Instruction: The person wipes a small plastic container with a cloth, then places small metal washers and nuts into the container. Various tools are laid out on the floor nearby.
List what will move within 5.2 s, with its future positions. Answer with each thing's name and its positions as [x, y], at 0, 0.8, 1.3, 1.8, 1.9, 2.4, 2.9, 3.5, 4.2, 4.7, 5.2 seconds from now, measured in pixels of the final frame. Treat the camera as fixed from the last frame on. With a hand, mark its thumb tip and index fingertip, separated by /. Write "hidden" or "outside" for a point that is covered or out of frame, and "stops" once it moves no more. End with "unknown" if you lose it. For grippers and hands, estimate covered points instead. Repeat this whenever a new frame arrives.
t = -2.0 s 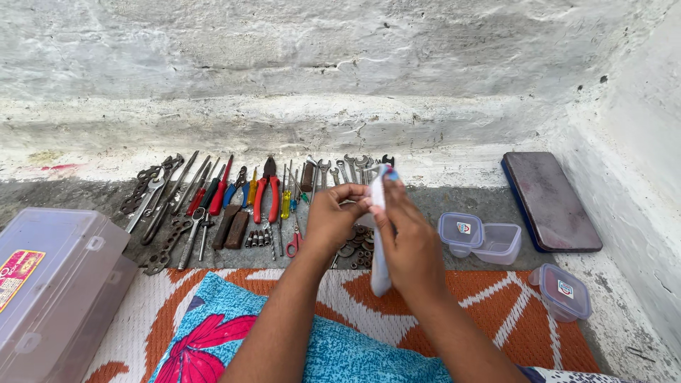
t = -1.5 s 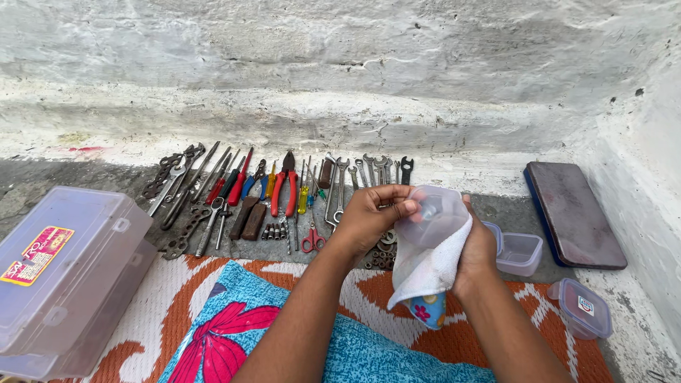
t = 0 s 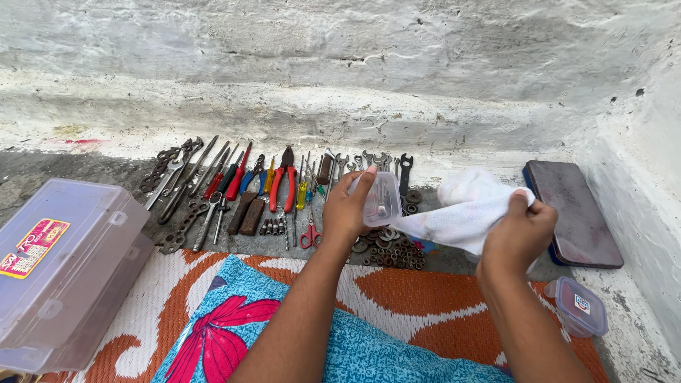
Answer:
white cloth with blue floral side: [468, 216] [405, 243] [399, 215] [417, 202] [417, 206] [427, 234] [532, 219] [541, 297] [523, 300] [534, 302] [570, 350]
small clear plastic container: [378, 199] [391, 216] [383, 213] [396, 219] [397, 217] [393, 201] [415, 230] [441, 259] [440, 232] [455, 229] [466, 228]
small clear plastic container: [515, 250] [515, 250] [515, 250] [515, 250] [515, 250] [515, 250] [515, 250] [515, 250] [523, 231] [528, 230] [537, 232]
purple-rimmed lid with sticker: [481, 233] [481, 233] [481, 233] [481, 233] [481, 233] [481, 233] [481, 233] [481, 233] [498, 211] [506, 209] [505, 213]
left hand: [373, 170]/[374, 177] [392, 188]/[393, 193] [377, 184]/[386, 197] [401, 192]/[402, 198] [402, 196]/[403, 197] [369, 181]/[377, 186] [410, 217]/[400, 207] [433, 244]/[428, 235] [428, 224]/[422, 221] [438, 231]/[428, 209] [504, 252]/[500, 240]
right hand: [525, 185]/[519, 195] [399, 255]/[383, 233] [397, 261]/[372, 219] [424, 239]/[403, 209] [419, 243]/[403, 220] [426, 213]/[435, 196] [562, 148]/[568, 144] [516, 230]/[519, 235] [521, 240]/[528, 236] [530, 233]/[549, 234] [565, 304]/[579, 291]

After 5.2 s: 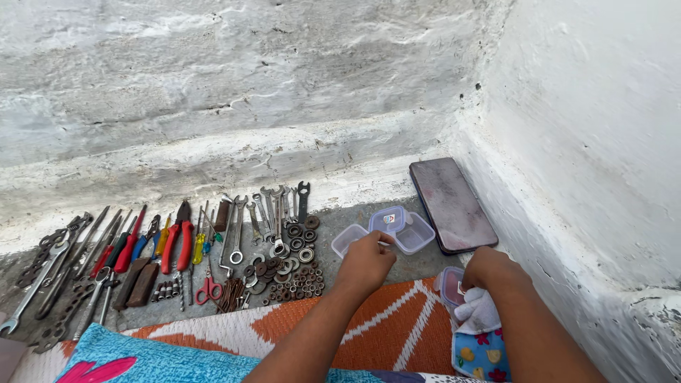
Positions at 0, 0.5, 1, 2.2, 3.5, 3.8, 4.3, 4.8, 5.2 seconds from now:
white cloth with blue floral side: [479, 332] [477, 306] [431, 231] [315, 276] [391, 273] [353, 266] [361, 292] [313, 282] [315, 281]
purple-rimmed lid with sticker: [452, 289] [448, 273] [396, 262] [283, 229] [253, 230] [277, 233] [319, 254] [295, 231] [293, 237]
left hand: [389, 258]/[388, 246] [446, 287]/[436, 288] [390, 262]/[387, 261] [304, 228]/[314, 221] [264, 220]/[273, 215] [280, 219]/[295, 214] [319, 234]/[341, 239] [302, 232]/[314, 218] [302, 242]/[311, 222]
right hand: [465, 289]/[479, 272] [454, 253]/[479, 250] [438, 182]/[432, 178] [303, 250]/[309, 222] [405, 200]/[402, 213] [366, 198]/[361, 212] [355, 212]/[368, 210] [309, 247]/[298, 224] [319, 255]/[293, 235]

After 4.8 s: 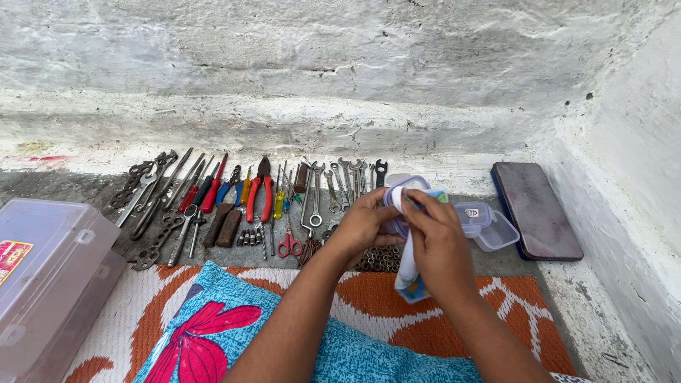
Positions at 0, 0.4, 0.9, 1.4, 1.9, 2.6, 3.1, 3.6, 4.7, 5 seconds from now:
white cloth with blue floral side: [411, 255] [409, 255] [402, 256] [404, 258] [405, 231] [440, 251] [401, 265] [413, 258] [386, 270] [388, 265]
purple-rimmed lid with sticker: [406, 202] [401, 207] [384, 194] [397, 213] [398, 193] [415, 219] [395, 215] [393, 222] [382, 226] [379, 212]
left hand: [397, 206]/[404, 195] [393, 216]/[399, 199] [364, 189]/[379, 189] [381, 202]/[392, 205] [378, 190]/[395, 188] [389, 204]/[399, 200] [395, 200]/[401, 205] [370, 185]/[409, 203] [370, 184]/[396, 212] [353, 179]/[391, 201]
right hand: [411, 221]/[403, 196] [415, 231]/[394, 207] [410, 240]/[383, 216] [413, 225]/[406, 203] [423, 218]/[408, 203] [474, 210]/[468, 202] [419, 215]/[408, 211] [430, 210]/[424, 204] [410, 243]/[386, 206] [404, 258]/[366, 223]

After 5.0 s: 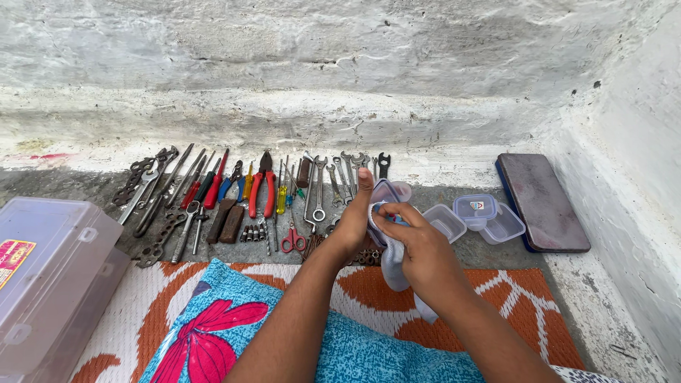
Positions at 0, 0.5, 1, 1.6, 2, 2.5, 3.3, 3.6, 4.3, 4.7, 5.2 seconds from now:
white cloth with blue floral side: [396, 261] [417, 255] [388, 273] [446, 247] [455, 223] [462, 253] [391, 280] [398, 271] [391, 267] [393, 270] [403, 275]
purple-rimmed lid with sticker: [385, 207] [384, 216] [381, 224] [379, 210] [368, 201] [368, 200] [380, 217] [385, 224] [378, 207] [383, 209] [386, 220]
left hand: [359, 174]/[397, 196] [370, 177]/[394, 200] [370, 176]/[397, 209] [354, 168]/[392, 190] [349, 166]/[373, 182] [350, 164]/[375, 179] [375, 176]/[394, 207] [373, 177]/[396, 203] [362, 172]/[390, 189] [365, 175]/[393, 197] [371, 180]/[392, 201]
right hand: [412, 254]/[373, 219] [434, 217]/[418, 210] [388, 238]/[387, 210] [455, 212]/[455, 193] [469, 181]/[468, 196] [493, 180]/[485, 180] [396, 245]/[381, 205] [408, 232]/[389, 199] [413, 242]/[383, 228] [400, 230]/[373, 209] [409, 232]/[395, 205]

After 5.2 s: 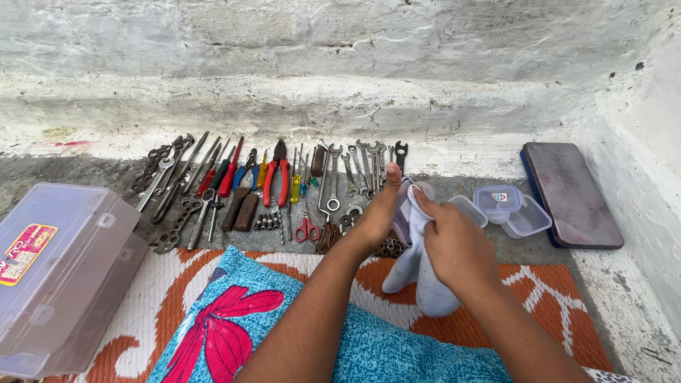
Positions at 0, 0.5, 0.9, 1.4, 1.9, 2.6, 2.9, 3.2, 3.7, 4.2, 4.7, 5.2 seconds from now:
white cloth with blue floral side: [422, 266] [412, 284] [417, 261] [431, 261] [422, 264] [427, 257] [438, 275] [420, 281] [422, 277] [401, 214] [413, 241] [482, 206]
purple-rimmed lid with sticker: [405, 210] [393, 197] [411, 211] [404, 198] [391, 187] [407, 213] [403, 203] [393, 194] [405, 208] [398, 197] [395, 197] [424, 212]
left hand: [392, 168]/[412, 190] [373, 159]/[408, 179] [398, 173]/[412, 193] [366, 157]/[413, 180] [348, 150]/[410, 166] [383, 167]/[418, 191] [375, 164]/[420, 184] [355, 158]/[411, 173] [385, 167]/[413, 193] [377, 162]/[409, 187] [385, 164]/[397, 177] [402, 218]/[421, 197]
right hand: [430, 223]/[416, 194] [407, 238]/[394, 223] [424, 221]/[413, 193] [437, 211]/[418, 191] [429, 214]/[411, 208] [428, 215]/[413, 192] [433, 226]/[422, 210] [417, 227]/[404, 221] [412, 231]/[398, 213] [401, 226]/[394, 199] [431, 210]/[424, 188] [499, 167]/[493, 165]

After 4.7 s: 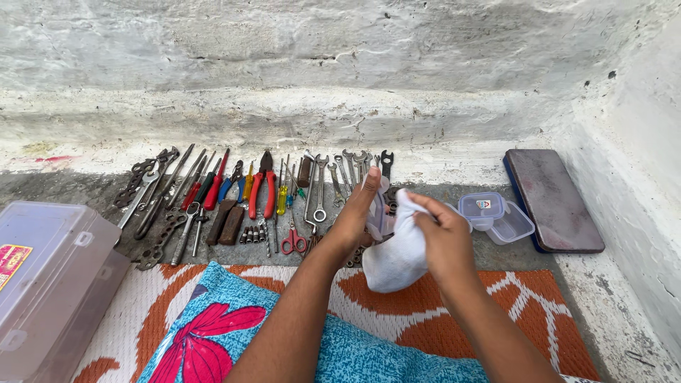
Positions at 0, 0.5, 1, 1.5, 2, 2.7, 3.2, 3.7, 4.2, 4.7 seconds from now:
white cloth with blue floral side: [399, 250] [464, 213] [434, 265] [471, 275] [506, 298] [540, 309] stops
purple-rimmed lid with sticker: [377, 207] [406, 221] [413, 218] [425, 222] [450, 270] [481, 298] stops
left hand: [367, 175]/[382, 186] [387, 228]/[404, 206] [403, 214]/[398, 206] [409, 219]/[400, 207] [437, 267]/[436, 247] [454, 270]/[450, 251] [378, 234]/[375, 223] [383, 228]/[385, 221] [383, 223]/[384, 220] [434, 250]/[416, 208]
right hand: [414, 219]/[407, 197] [477, 176]/[472, 174] [409, 206]/[412, 203] [455, 210]/[461, 210] [498, 274]/[497, 266] [475, 261]/[469, 251] [435, 270]/[432, 268] [415, 267]/[412, 259] [415, 267]/[418, 263] [465, 213]/[464, 219]

